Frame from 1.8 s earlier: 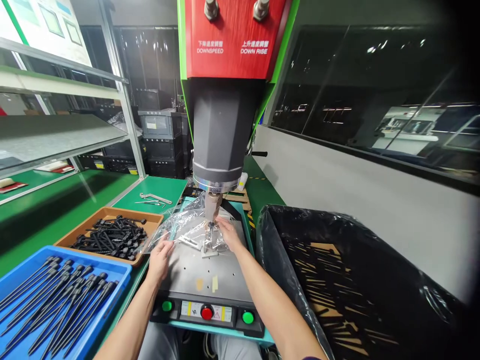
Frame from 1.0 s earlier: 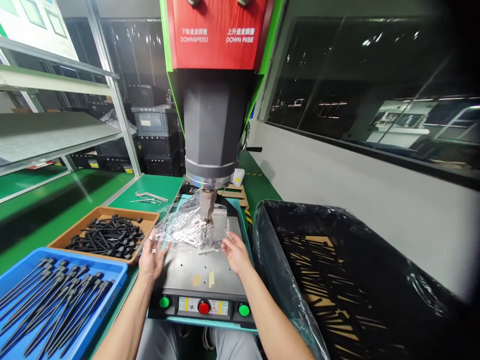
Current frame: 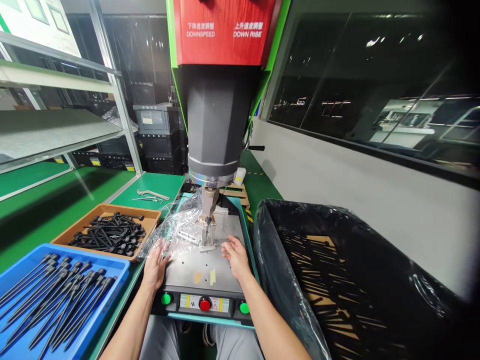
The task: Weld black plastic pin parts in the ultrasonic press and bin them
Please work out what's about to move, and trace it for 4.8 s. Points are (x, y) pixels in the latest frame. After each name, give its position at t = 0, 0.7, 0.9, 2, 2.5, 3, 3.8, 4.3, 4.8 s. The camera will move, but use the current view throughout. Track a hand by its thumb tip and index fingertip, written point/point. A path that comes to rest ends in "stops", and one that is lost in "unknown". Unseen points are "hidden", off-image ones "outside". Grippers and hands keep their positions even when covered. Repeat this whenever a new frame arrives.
left hand: (159, 245)/(161, 239) (155, 261)/(156, 262) (149, 283)/(147, 280) (164, 296)/(156, 288) (163, 299)/(155, 288) (162, 286)/(153, 277) (168, 262)/(174, 258) (200, 259)/(205, 260) (196, 246)/(200, 239)
right hand: (225, 243)/(229, 237) (228, 250)/(233, 242) (248, 266)/(252, 259) (247, 306)/(259, 293) (248, 308)/(258, 293) (250, 309)/(258, 293) (231, 285)/(233, 277) (230, 258)/(229, 254) (210, 229)/(210, 219)

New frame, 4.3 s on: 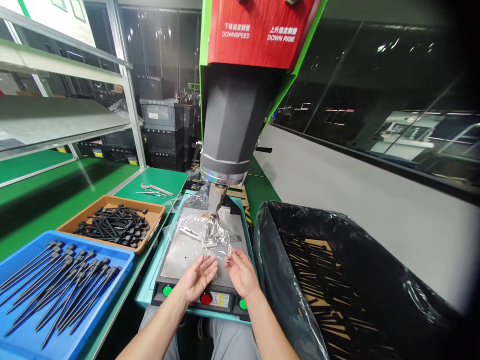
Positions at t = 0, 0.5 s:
left hand: (204, 255)/(209, 255) (202, 241)/(205, 235)
right hand: (234, 254)/(233, 251) (215, 225)/(215, 216)

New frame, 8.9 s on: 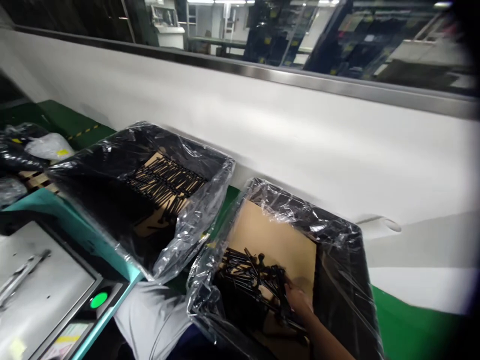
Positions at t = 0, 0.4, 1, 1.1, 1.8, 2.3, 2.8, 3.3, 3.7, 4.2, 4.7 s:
black plastic pin: (286, 283) (244, 307) outside outside outside outside outside outside outside outside outside

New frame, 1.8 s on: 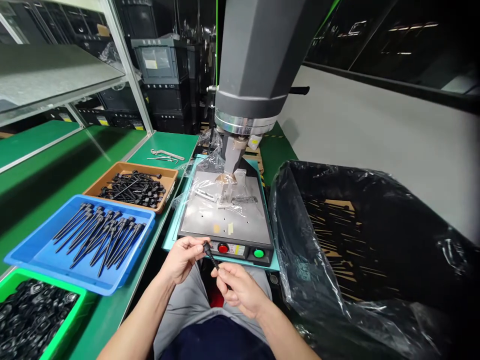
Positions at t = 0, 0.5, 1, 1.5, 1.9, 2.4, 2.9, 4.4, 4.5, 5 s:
black plastic pin: (213, 261) (219, 262) (251, 267) (242, 272) (223, 230) (229, 187) stops
small black round cap: (206, 246) (213, 247) (246, 240) hidden hidden hidden hidden hidden hidden hidden
left hand: (203, 247)/(201, 245) (213, 252)/(211, 246) (222, 219)/(220, 217) (215, 208)/(214, 206) (220, 218)/(216, 205) (225, 219)/(222, 203) (219, 216)/(218, 202) (186, 243)/(178, 235) stops
right hand: (217, 268)/(213, 275) (222, 269)/(218, 274) (247, 243)/(241, 245) (235, 241)/(231, 241) (225, 215)/(224, 212) (231, 183)/(231, 177) (227, 176)/(226, 173) (263, 255)/(273, 244) stops

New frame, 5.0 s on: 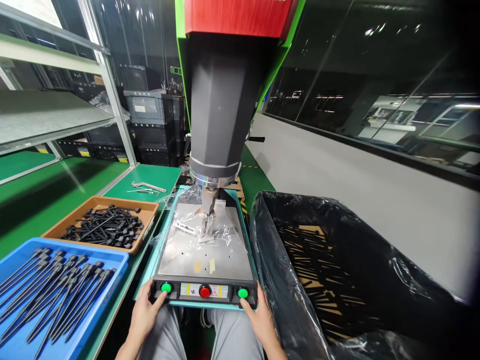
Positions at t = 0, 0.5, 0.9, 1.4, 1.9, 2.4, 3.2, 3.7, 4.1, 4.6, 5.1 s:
clear plastic film sheet: (195, 222) (195, 222) (195, 222) (195, 222) (196, 224) (199, 228) (203, 233) (201, 225) stops
black plastic pin: (206, 221) (206, 221) (206, 221) (206, 221) (206, 221) (207, 216) (206, 294) (204, 290) (188, 290) (172, 298) (20, 325)
right hand: (245, 298)/(256, 280) (246, 298)/(256, 281) (246, 299)/(255, 281) (248, 298)/(253, 281) (208, 277)/(204, 264) (207, 213)/(206, 209) (206, 264)/(205, 268) (203, 285)/(205, 273) (176, 303)/(180, 287) (174, 292)/(180, 272) (179, 301)/(180, 287)

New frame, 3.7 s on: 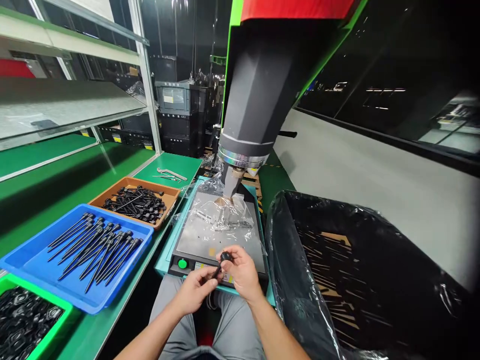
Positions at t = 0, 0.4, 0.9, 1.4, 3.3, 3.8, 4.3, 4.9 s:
black plastic pin: (220, 268) (206, 266) (185, 271) (72, 267) hidden hidden hidden hidden
black plastic pin: hidden hidden hidden hidden hidden hidden (335, 254) (222, 282)
small black round cap: hidden hidden hidden hidden hidden hidden (221, 254) (221, 273)
left hand: (217, 278)/(224, 273) (206, 265)/(213, 263) (185, 286)/(189, 287) (82, 270)/(82, 273) unknown
right hand: (222, 262)/(223, 253) (197, 272)/(201, 260) (196, 263)/(200, 248) (198, 272)/(198, 262) (333, 267)/(331, 267) unknown

